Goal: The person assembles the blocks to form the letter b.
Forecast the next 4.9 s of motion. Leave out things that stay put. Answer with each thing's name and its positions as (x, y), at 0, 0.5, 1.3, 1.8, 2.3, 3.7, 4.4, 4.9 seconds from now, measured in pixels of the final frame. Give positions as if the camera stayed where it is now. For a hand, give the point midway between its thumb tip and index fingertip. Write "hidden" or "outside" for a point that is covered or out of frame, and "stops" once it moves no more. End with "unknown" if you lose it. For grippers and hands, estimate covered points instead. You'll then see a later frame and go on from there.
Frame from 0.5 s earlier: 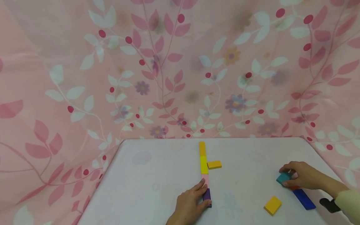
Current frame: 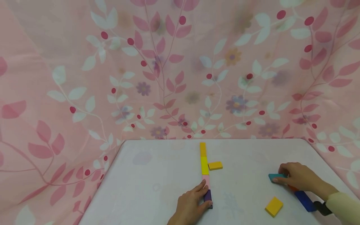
teal block: (277, 178) (275, 177) (267, 176) (258, 175) (248, 173) (232, 167) stops
right hand: (276, 179) (278, 180) (269, 179) (260, 178) (250, 176) (233, 170) stops

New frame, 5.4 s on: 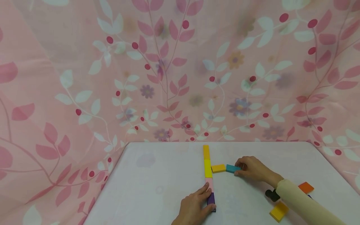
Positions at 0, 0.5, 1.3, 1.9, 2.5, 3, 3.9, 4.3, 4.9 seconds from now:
yellow block: (278, 211) (278, 211) (278, 211) (278, 211) (278, 211) (278, 211) (279, 211) (273, 204) (266, 204)
right hand: (234, 172) (234, 172) (234, 173) (246, 173) (279, 192) (291, 205) (279, 211) (275, 210) (266, 205)

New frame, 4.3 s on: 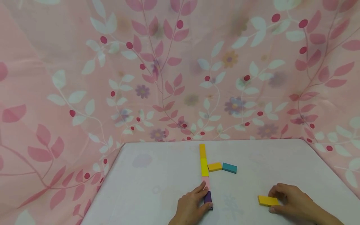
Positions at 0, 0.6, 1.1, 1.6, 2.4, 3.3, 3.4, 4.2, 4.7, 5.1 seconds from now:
yellow block: (268, 201) (261, 200) (257, 194) (252, 187) (245, 180) stops
right hand: (271, 206) (262, 201) (256, 196) (251, 189) (244, 181) (241, 180) (241, 181) (241, 181) (246, 179) (275, 180)

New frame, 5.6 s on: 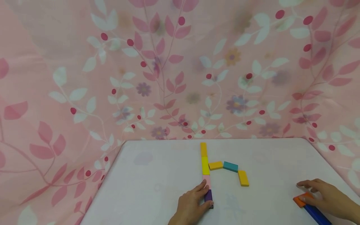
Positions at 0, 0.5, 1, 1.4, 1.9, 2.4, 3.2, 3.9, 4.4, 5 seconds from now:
orange block: (303, 200) (297, 202) (288, 203) (282, 204) (274, 207) (272, 206) (252, 204) (234, 203) (226, 202) (221, 201)
right hand: (298, 194) (295, 199) (285, 203) (281, 208) (273, 206) (273, 207) (254, 203) (237, 204) (229, 204) (224, 202)

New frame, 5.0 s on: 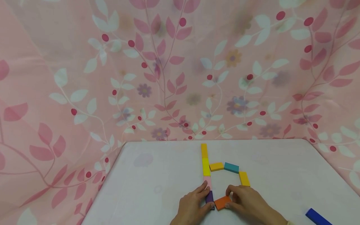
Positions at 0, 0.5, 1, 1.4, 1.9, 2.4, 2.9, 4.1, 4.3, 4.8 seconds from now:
dark blue block: (318, 218) (318, 218) (318, 218) (318, 218) (318, 218) (318, 218) (318, 218) (308, 213) (300, 210) (299, 208)
right hand: (225, 204) (225, 203) (225, 204) (225, 203) (225, 203) (230, 201) (280, 193) (300, 212) (293, 207) (298, 210)

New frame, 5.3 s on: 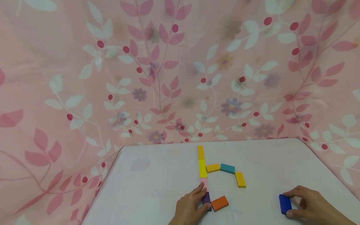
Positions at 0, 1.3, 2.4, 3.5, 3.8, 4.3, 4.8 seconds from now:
dark blue block: (285, 204) (250, 199) (235, 193) (232, 192) (232, 192) (232, 193) (230, 196)
right hand: (285, 205) (248, 204) (235, 199) (232, 198) (233, 198) (227, 197) (223, 205)

